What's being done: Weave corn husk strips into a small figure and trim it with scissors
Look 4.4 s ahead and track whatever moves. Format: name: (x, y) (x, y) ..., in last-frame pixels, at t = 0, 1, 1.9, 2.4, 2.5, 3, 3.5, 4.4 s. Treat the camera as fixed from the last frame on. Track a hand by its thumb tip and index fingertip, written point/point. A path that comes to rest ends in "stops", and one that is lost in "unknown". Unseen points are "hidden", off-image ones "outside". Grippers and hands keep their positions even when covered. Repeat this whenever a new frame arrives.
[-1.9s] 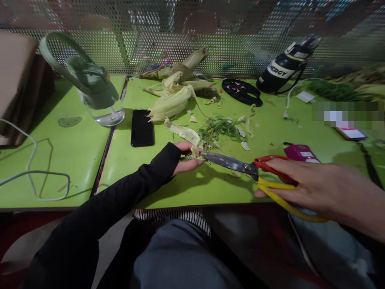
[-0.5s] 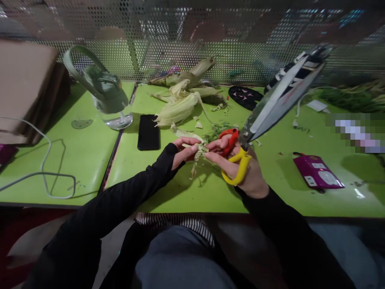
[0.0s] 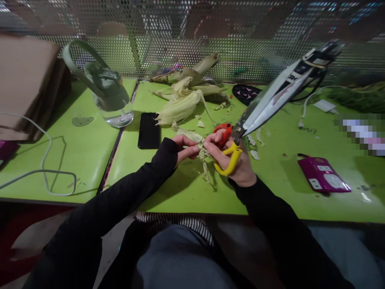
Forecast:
scissors with red and yellow handles: (239, 133) (220, 145) (222, 148) (230, 134) (229, 133) (228, 133) (257, 129) (249, 135)
woven corn husk figure: (203, 153) (196, 147) (198, 148) (199, 144) (198, 143) (198, 141) (205, 146) (198, 143)
left hand: (206, 149)/(195, 148) (193, 140)/(191, 137) (194, 143)/(191, 143) (195, 140)/(194, 135) (193, 139)/(191, 134) (196, 140)/(190, 135) (195, 134)/(198, 136) (204, 150)/(191, 147)
right hand: (203, 143)/(217, 143) (208, 152)/(220, 145) (213, 154)/(229, 155) (207, 149)/(219, 151) (199, 149)/(214, 149) (197, 143)/(210, 146) (211, 140)/(223, 141) (200, 147)/(218, 146)

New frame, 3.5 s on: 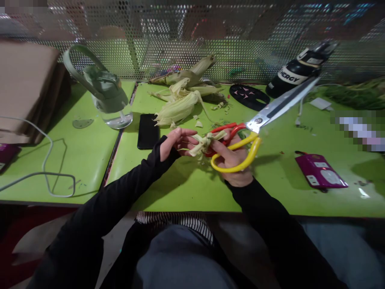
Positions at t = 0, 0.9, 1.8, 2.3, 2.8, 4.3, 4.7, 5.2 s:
scissors with red and yellow handles: (252, 127) (244, 133) (233, 133) (221, 139) (205, 150) (252, 149) (240, 157) (237, 157)
woven corn husk figure: (202, 144) (196, 142) (197, 144) (176, 125) (176, 122) (192, 138) (197, 143) (196, 142)
left hand: (192, 133)/(196, 136) (202, 148)/(189, 146) (197, 145)/(190, 146) (181, 124)/(177, 124) (183, 122)/(176, 122) (194, 137)/(195, 148) (197, 148)/(199, 155) (195, 146)/(198, 152)
right hand: (208, 138)/(220, 140) (198, 146)/(216, 144) (197, 145)/(212, 145) (205, 152)/(207, 152) (208, 166)/(193, 164) (249, 170)/(255, 152) (234, 181)/(247, 167) (231, 177)/(250, 170)

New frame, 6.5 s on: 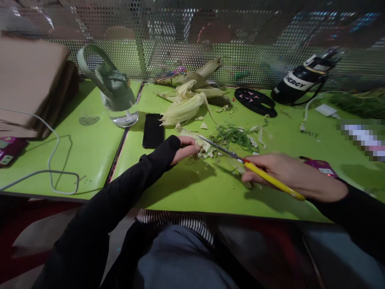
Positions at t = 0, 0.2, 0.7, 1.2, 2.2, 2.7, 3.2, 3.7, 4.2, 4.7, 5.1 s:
scissors with red and yellow handles: (242, 161) (235, 143) (230, 142) (231, 147) (214, 156) (214, 156) (213, 156) (228, 150) (247, 144) stops
woven corn husk figure: (203, 146) (197, 134) (190, 129) (188, 127) (186, 125) (188, 126) (189, 127) (188, 127) (194, 137) (195, 138) (200, 142)
left hand: (203, 145)/(196, 155) (195, 135)/(195, 136) (192, 132)/(191, 129) (191, 131)/(188, 125) (191, 127)/(186, 124) (193, 129)/(187, 126) (195, 131)/(188, 127) (193, 130)/(187, 126) (200, 137)/(191, 132) (201, 137)/(194, 134) (209, 149)/(197, 144)
right hand: (237, 174)/(253, 177) (229, 150)/(244, 157) (225, 143)/(237, 149) (228, 155)/(223, 160) (210, 168)/(205, 170) (213, 167)/(206, 170) (214, 167)/(210, 173) (220, 157)/(226, 163) (209, 143)/(203, 149) (192, 148)/(194, 153) (200, 140)/(198, 138)

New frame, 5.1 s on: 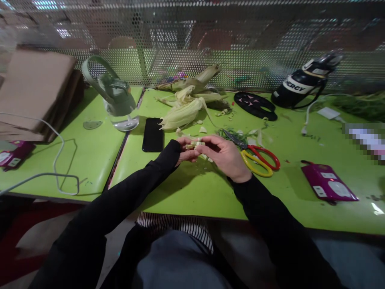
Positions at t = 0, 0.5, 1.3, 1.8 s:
woven corn husk figure: (197, 145) (198, 142) (198, 143) (207, 139)
left hand: (205, 153)/(195, 147) (203, 146)/(194, 135) (205, 140)/(198, 142) (207, 143)/(205, 140)
right hand: (197, 144)/(195, 141) (200, 138)/(199, 137) (199, 141)/(197, 138) (209, 129)/(207, 126)

